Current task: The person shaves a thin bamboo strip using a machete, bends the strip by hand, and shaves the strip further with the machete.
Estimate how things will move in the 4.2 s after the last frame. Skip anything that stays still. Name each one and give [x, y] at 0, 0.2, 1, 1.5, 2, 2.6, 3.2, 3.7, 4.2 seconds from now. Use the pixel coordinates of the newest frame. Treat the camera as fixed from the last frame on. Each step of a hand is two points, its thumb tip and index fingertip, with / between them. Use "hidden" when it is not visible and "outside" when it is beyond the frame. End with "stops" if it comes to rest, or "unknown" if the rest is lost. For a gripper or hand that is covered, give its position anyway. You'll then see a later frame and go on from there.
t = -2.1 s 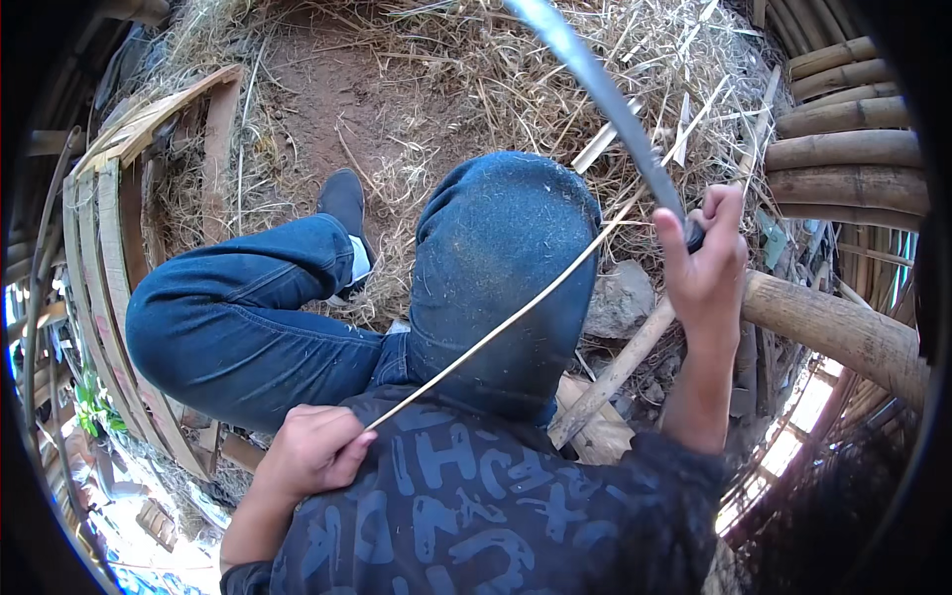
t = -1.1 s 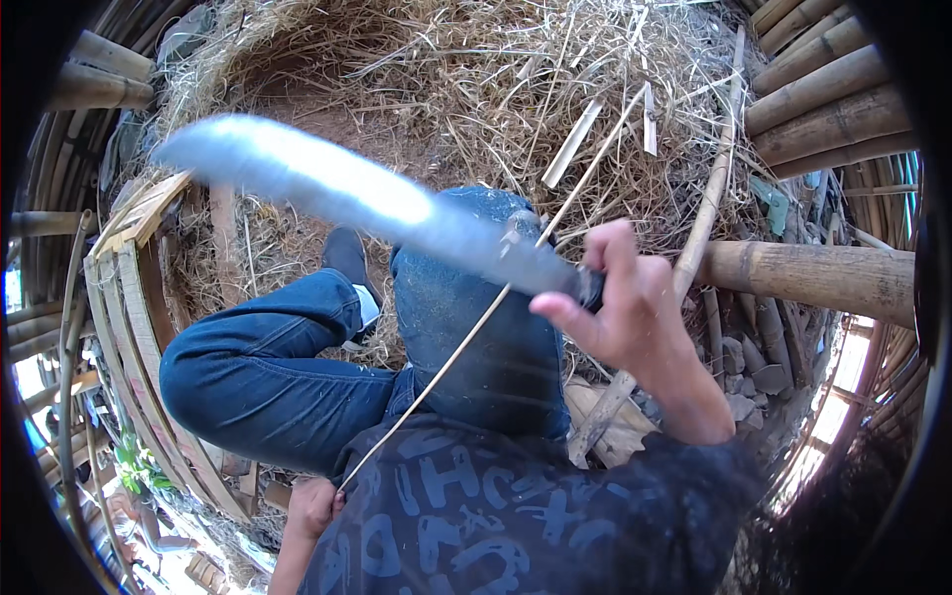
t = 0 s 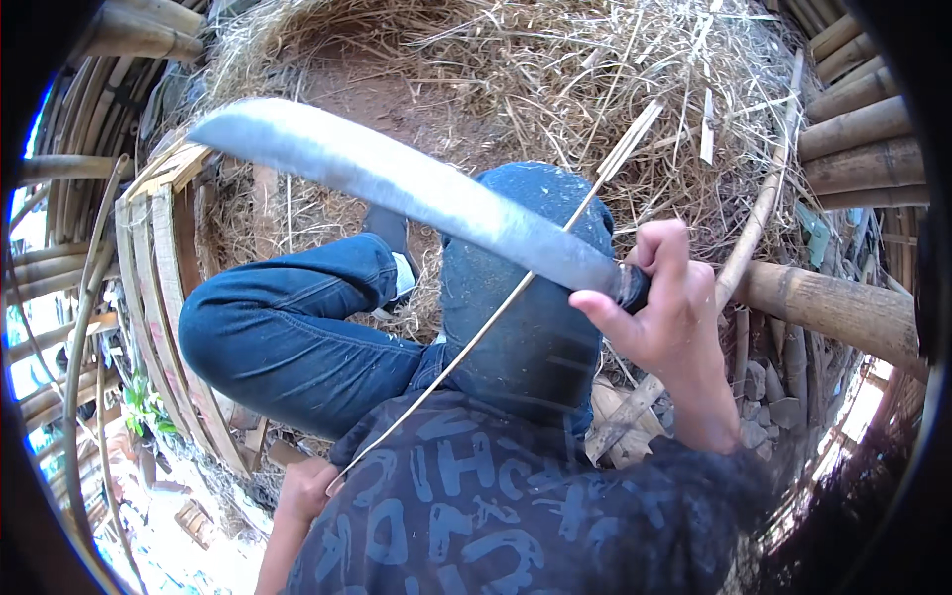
machete: [428, 192] [422, 188] [416, 181] [396, 271] [389, 267] [402, 249] [408, 240] [480, 109] [477, 117]
thin bamboo strip: [506, 302] [506, 303] [514, 307] [555, 243] [565, 239] [569, 226] [562, 227] [573, 228] [554, 264]
left hand: [345, 481]/[327, 483] [352, 466]/[341, 449] [411, 443]/[413, 449] [461, 378]/[466, 389] [457, 380]/[469, 411] [450, 383]/[457, 413] [450, 385]/[454, 413] [448, 403]/[453, 427] [420, 426]/[423, 446]
right hand: [575, 300]/[648, 253] [559, 307]/[630, 255] [552, 310]/[627, 262] [521, 350]/[590, 295] [524, 351]/[594, 289] [534, 325]/[610, 255] [550, 308]/[630, 235] [601, 243]/[672, 208] [609, 234]/[675, 201]

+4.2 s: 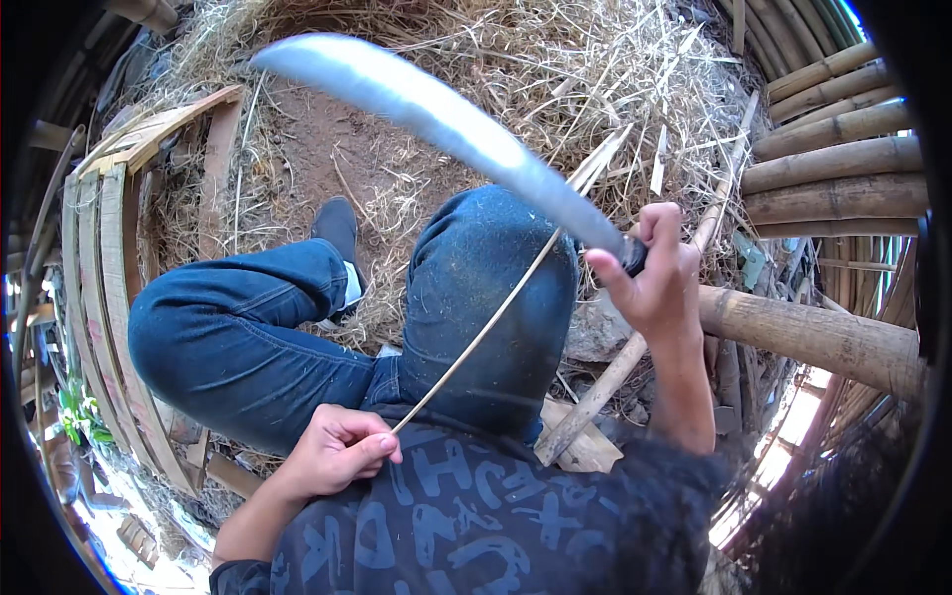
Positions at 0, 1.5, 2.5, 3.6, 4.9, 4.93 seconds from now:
machete: [470, 134] [402, 189] [451, 155] [381, 321] [382, 248] [380, 242]
thin bamboo strip: [524, 281] [566, 251] [540, 263] [561, 257] [575, 238] [575, 239]
left hand: [393, 440]/[395, 459] [438, 395]/[436, 418] [429, 408]/[430, 436] [431, 408]/[420, 412] [442, 389]/[433, 381] [437, 393]/[428, 385]
right hand: [587, 258]/[642, 231] [528, 313]/[603, 261] [558, 287]/[630, 256] [513, 386]/[585, 317] [512, 354]/[580, 304] [513, 352]/[582, 303]

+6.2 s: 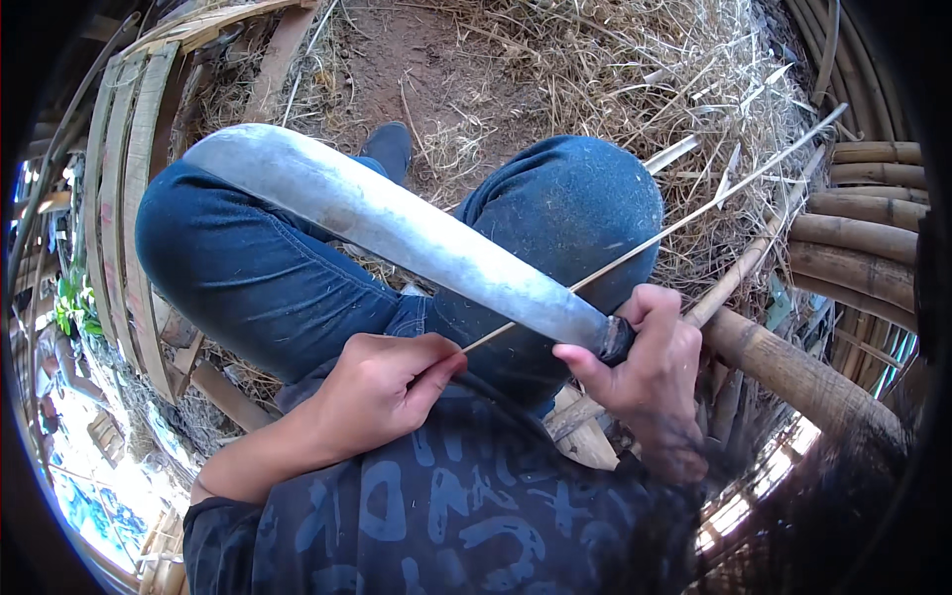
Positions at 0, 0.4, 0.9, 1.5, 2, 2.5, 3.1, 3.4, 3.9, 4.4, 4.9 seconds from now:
machete: [424, 239] [569, 107] [585, 123] [440, 215] [560, 125] [436, 233] [556, 148] [425, 257] [451, 213] [448, 227] [440, 236]
thin bamboo strip: [662, 234] [641, 244] [652, 232] [654, 226] [650, 230] [657, 230] [649, 234] [666, 245] [661, 235] stops
left hand: [455, 363]/[455, 365] [460, 363]/[460, 362] [471, 355]/[472, 353] [477, 351]/[479, 361] [470, 352]/[470, 374] [475, 326]/[450, 370] [472, 334]/[459, 375] [475, 346]/[476, 345] [478, 345]/[474, 346] stops
right hand: [554, 350]/[636, 308] [633, 285]/[702, 284] [628, 287]/[699, 280] [568, 341]/[653, 302] [639, 298]/[710, 283] [558, 345]/[639, 304] [607, 311]/[688, 294] [544, 369]/[621, 323] [562, 344]/[640, 307] [563, 338]/[639, 295] [563, 338]/[639, 296]

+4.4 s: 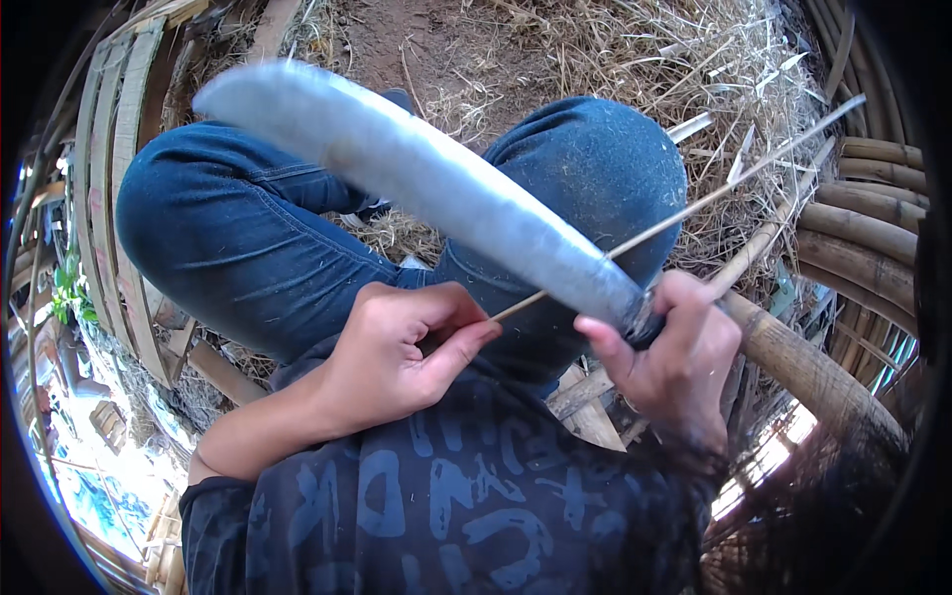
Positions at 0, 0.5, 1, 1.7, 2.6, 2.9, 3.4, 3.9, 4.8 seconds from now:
machete: [454, 195] [445, 205] [669, 80] [765, 79] [479, 159] [699, 67] [697, 64] [512, 129] [536, 109]
thin bamboo strip: [684, 214] [687, 217] [672, 213] [686, 216] [701, 185] [676, 198] [669, 201] [682, 189] [677, 190]
left hand: [484, 329]/[474, 331] [484, 330]/[475, 332] [474, 328]/[463, 330] [473, 327]/[458, 330] [497, 309]/[478, 319] [485, 321]/[463, 332] [478, 327]/[457, 338] [485, 326]/[461, 339] [473, 323]/[470, 346]
right hand: [580, 322]/[664, 278] [580, 321]/[663, 279] [684, 239]/[741, 234] [760, 217]/[778, 234] [599, 305]/[685, 269] [718, 219]/[762, 230] [706, 219]/[755, 221] [638, 270]/[718, 238] [644, 270]/[723, 240]

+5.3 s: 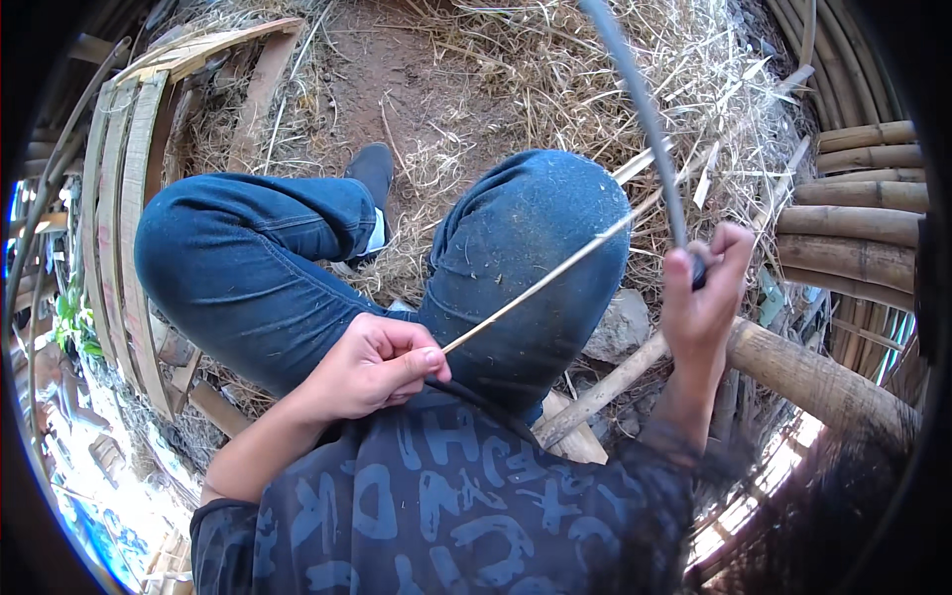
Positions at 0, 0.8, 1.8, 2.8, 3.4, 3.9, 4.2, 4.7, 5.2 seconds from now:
machete: [640, 97] [470, 164] [613, 96] [436, 258] [533, 114] [417, 306] [439, 242] [616, 104] [470, 151]
thin bamboo strip: [601, 239] [575, 245] [515, 267] [516, 267] [506, 259] [499, 260] [510, 262] [510, 268] [493, 262]
left hand: [438, 354]/[439, 380] [361, 404]/[361, 419] [295, 435]/[291, 440] [297, 431]/[289, 439] [290, 427]/[290, 443] [292, 423]/[292, 442] [294, 422]/[292, 440] [292, 425]/[291, 442] [287, 426]/[285, 444]
right hand: [664, 240]/[704, 236] [595, 299]/[660, 269] [659, 230]/[702, 233] [552, 335]/[621, 287] [630, 271]/[695, 255] [555, 380]/[625, 315] [559, 324]/[628, 276] [662, 276]/[701, 260] [593, 274]/[657, 246]

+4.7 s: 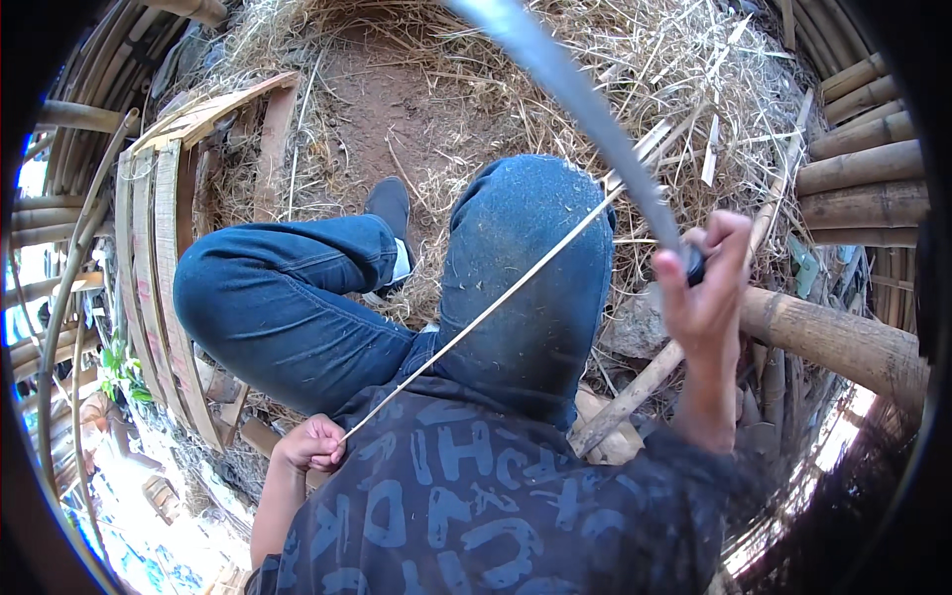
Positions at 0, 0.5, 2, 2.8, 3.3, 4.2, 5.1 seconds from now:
machete: [577, 98] [446, 173] [461, 203] [468, 186] [697, 94] [524, 112] [454, 174]
thin bamboo strip: [528, 277] [511, 273] [491, 324] [488, 281] [497, 318] [481, 318] [470, 323]
left hand: [332, 443]/[333, 460] [327, 445]/[327, 462] [330, 488]/[326, 491] [327, 486]/[320, 488] [331, 485]/[324, 488] [321, 506]/[315, 509] [323, 513]/[314, 513]
right hand: [653, 258]/[699, 236] [582, 268]/[647, 230] [585, 293]/[653, 249] [593, 299]/[666, 260] [711, 195]/[736, 207] [624, 234]/[676, 214] [593, 291]/[650, 249]

